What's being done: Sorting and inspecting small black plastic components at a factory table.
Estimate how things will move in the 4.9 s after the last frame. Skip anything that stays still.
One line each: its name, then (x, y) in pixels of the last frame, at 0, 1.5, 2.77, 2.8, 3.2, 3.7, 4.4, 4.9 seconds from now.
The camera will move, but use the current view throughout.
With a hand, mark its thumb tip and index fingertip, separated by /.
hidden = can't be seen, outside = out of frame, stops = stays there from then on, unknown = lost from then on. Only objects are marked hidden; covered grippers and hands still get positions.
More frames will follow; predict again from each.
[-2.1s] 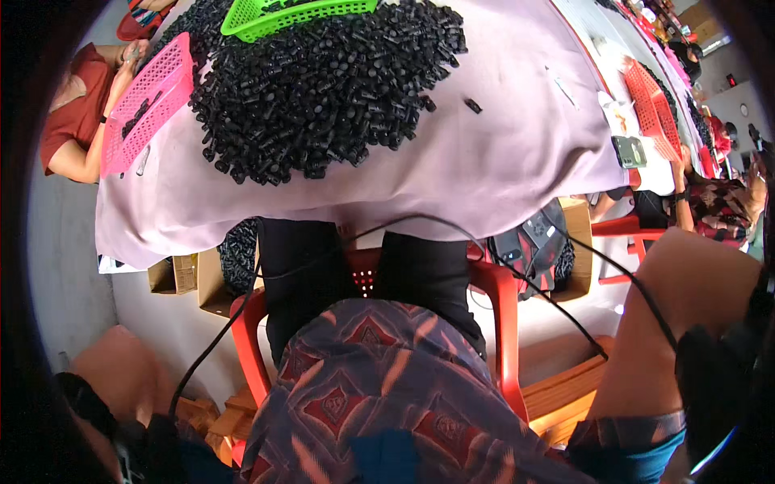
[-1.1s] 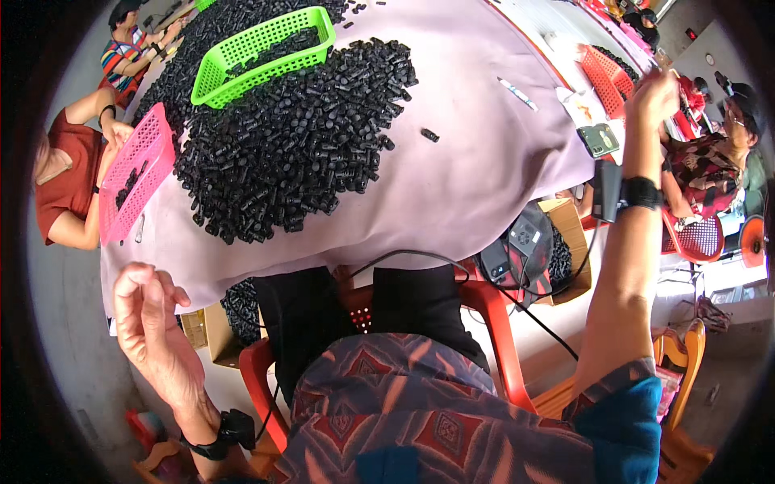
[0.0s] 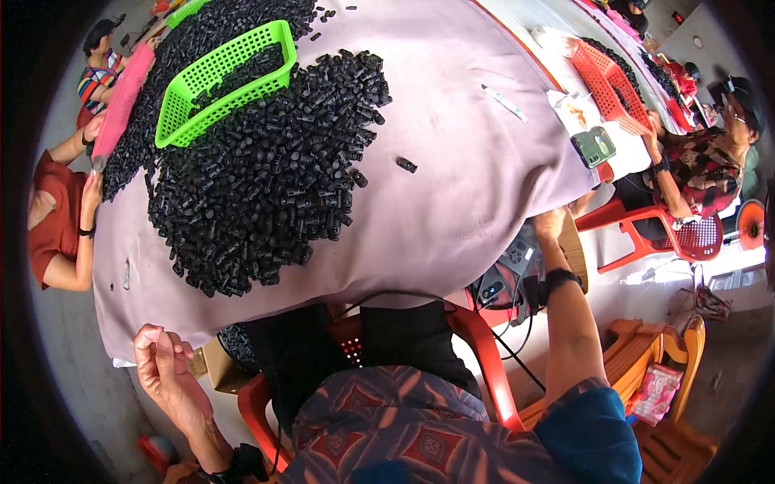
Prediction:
left hand: (160, 337)/(158, 332) (195, 348)/(193, 340) (225, 364)/(223, 362) (225, 365)/(223, 363) (317, 382)/(310, 363) (330, 364)/(315, 331) (329, 370)/(321, 347) (316, 368)/(311, 349)
right hand: (535, 206)/(540, 203) (499, 238)/(508, 211) (523, 222)/(523, 216) (523, 222)/(524, 218) (501, 243)/(507, 232) (521, 263)/(519, 266) (562, 350)/(572, 342) (548, 364)/(549, 364)

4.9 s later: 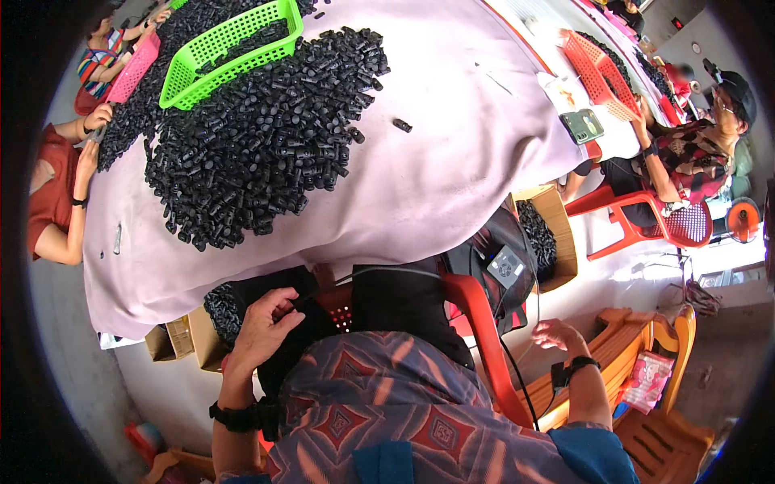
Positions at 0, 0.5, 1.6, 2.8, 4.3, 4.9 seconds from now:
small white and blue glue tube: (496, 81) (496, 81) (496, 81) (496, 81) (484, 81) (450, 72)
left hand: (300, 317)/(296, 298) (304, 323)/(299, 298) (319, 312)/(316, 287) (217, 322)/(202, 309) (241, 263)/(238, 254) (262, 252)/(260, 245)
right hand: (534, 335)/(535, 335) (547, 208)/(546, 211) (437, 119)/(440, 134) (439, 114)/(444, 128) (499, 95)/(495, 80) (454, 88)/(455, 91)

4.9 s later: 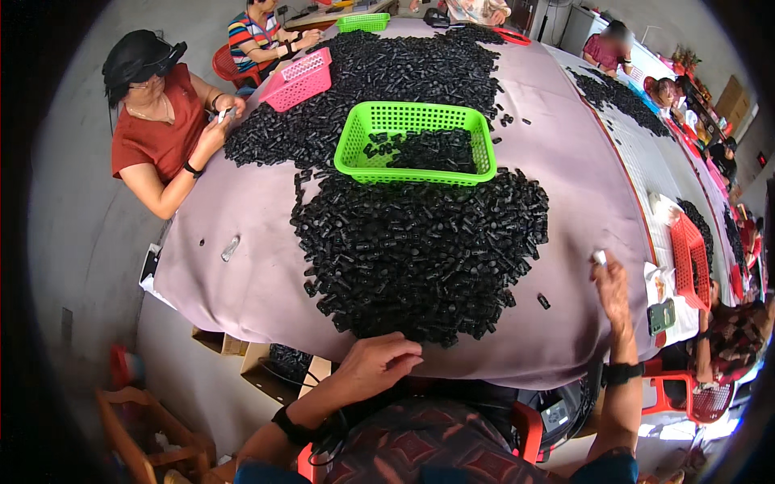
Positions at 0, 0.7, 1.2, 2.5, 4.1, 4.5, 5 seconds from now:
small white and blue glue tube: (601, 258) (538, 281) (492, 293) (471, 176) (531, 322) (529, 342) (573, 358)
small black plastic component: (544, 301) (504, 295) (467, 288) hidden (473, 304) (489, 326) (516, 341)
left hand: (416, 359)/(418, 353) (447, 331)/(447, 324) (459, 301)/(465, 283) (372, 160)/(369, 163) (457, 309)/(478, 301) (474, 337)/(485, 325) (494, 361)/(511, 343)
right hand: (596, 268)/(595, 269) (512, 292)/(524, 288) (456, 297)/(471, 289) (459, 185)/(470, 182) (490, 313)/(493, 306) (477, 346)/(490, 327) (535, 345)/(521, 334)

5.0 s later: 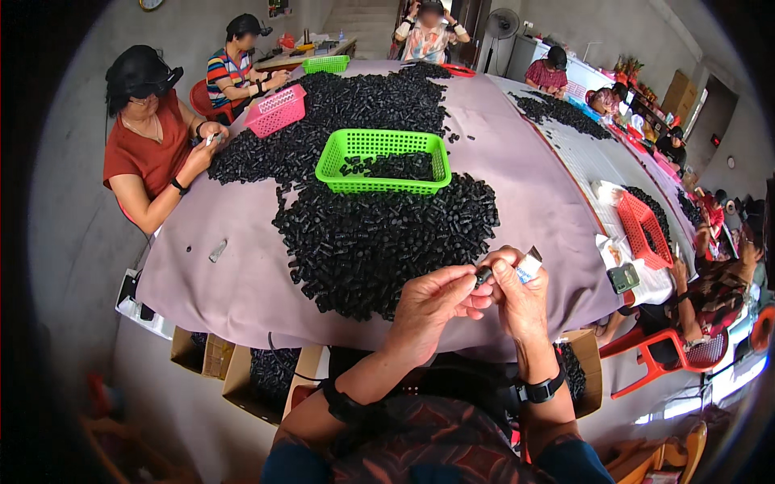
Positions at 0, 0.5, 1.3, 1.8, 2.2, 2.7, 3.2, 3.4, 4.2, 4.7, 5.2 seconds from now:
small white and blue glue tube: (528, 267) (532, 277) (531, 282) (528, 276) (499, 290) (494, 290) (561, 256) (530, 269) (518, 280) (497, 265) (474, 180)
left hand: (469, 280)/(479, 270) (467, 279)/(479, 276) (471, 289)/(477, 280) (470, 288)/(481, 281) (461, 281)/(472, 270) (459, 282)/(472, 271) (464, 286)/(477, 273) (460, 284)/(471, 268) (469, 290)/(483, 282) (461, 309)/(466, 314) (449, 327)/(452, 326)
right hand: (496, 262)/(484, 263) (494, 275)/(489, 264) (490, 284)/(486, 270) (502, 272)/(484, 268) (492, 296)/(489, 284) (480, 298)/(483, 284) (555, 259)/(542, 259) (532, 269)/(522, 271) (487, 280)/(488, 273) (483, 276)/(489, 275) (462, 191)/(467, 194)

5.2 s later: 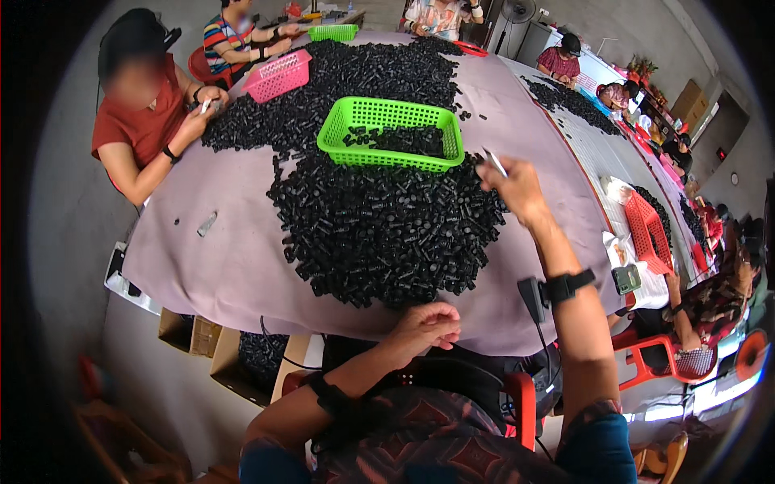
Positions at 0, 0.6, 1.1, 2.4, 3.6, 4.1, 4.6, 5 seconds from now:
small white and blue glue tube: (496, 163) (486, 248) (504, 243) (538, 286) (560, 287) (560, 290) (553, 284) (555, 283)
left hand: (458, 322)/(460, 321) (469, 315)/(473, 312) (494, 282)/(496, 276) (492, 277)/(495, 268) (489, 273)/(502, 271) (492, 277)/(506, 271) (493, 279)/(499, 273) (493, 280)/(498, 272)
right hand: (483, 174)/(488, 178) (488, 257)/(491, 251) (495, 255)/(497, 252) (506, 280)/(511, 267) (526, 272)/(511, 267) (524, 276)/(512, 268) (506, 286)/(510, 265) (513, 278)/(510, 264)

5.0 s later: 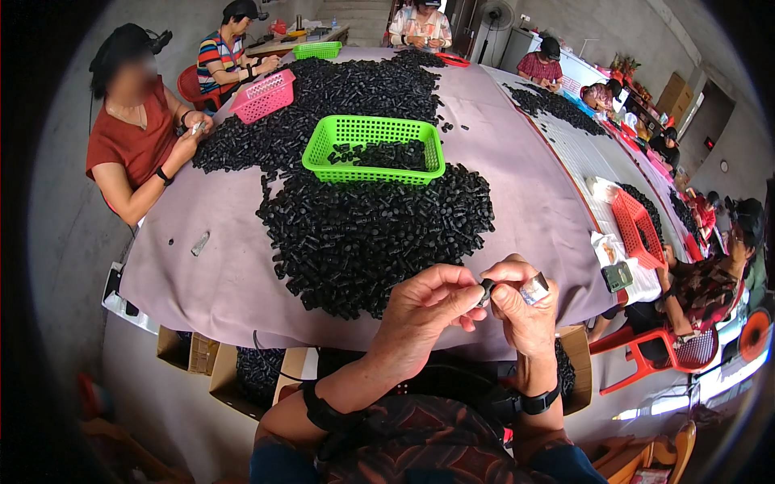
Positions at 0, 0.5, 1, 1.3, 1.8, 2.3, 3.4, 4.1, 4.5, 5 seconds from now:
small white and blue glue tube: (534, 290) (537, 288) (498, 298) (498, 295) (518, 265) (503, 292) (532, 266) (523, 280) (511, 246) (464, 156)
small black plastic component: (486, 289) (483, 284) (475, 277) (475, 275) (495, 294) (477, 274) (479, 274) (481, 283) hidden hidden
left hand: (472, 292)/(477, 284) (474, 291)/(482, 282) (459, 282)/(473, 268) (460, 280)/(472, 267) (476, 298)/(487, 285) (459, 280)/(470, 265) (460, 278)/(474, 266) (468, 282)/(485, 279) (495, 308)/(498, 323) (502, 362)/(514, 350)
right hand: (492, 289)/(489, 276) (494, 285)/(491, 266) (479, 307)/(485, 291) (481, 301)/(487, 290) (509, 270)/(512, 273) (483, 299)/(492, 293) (534, 275)/(522, 266) (488, 275)/(486, 270) (488, 257)/(496, 256) (448, 164)/(455, 171)

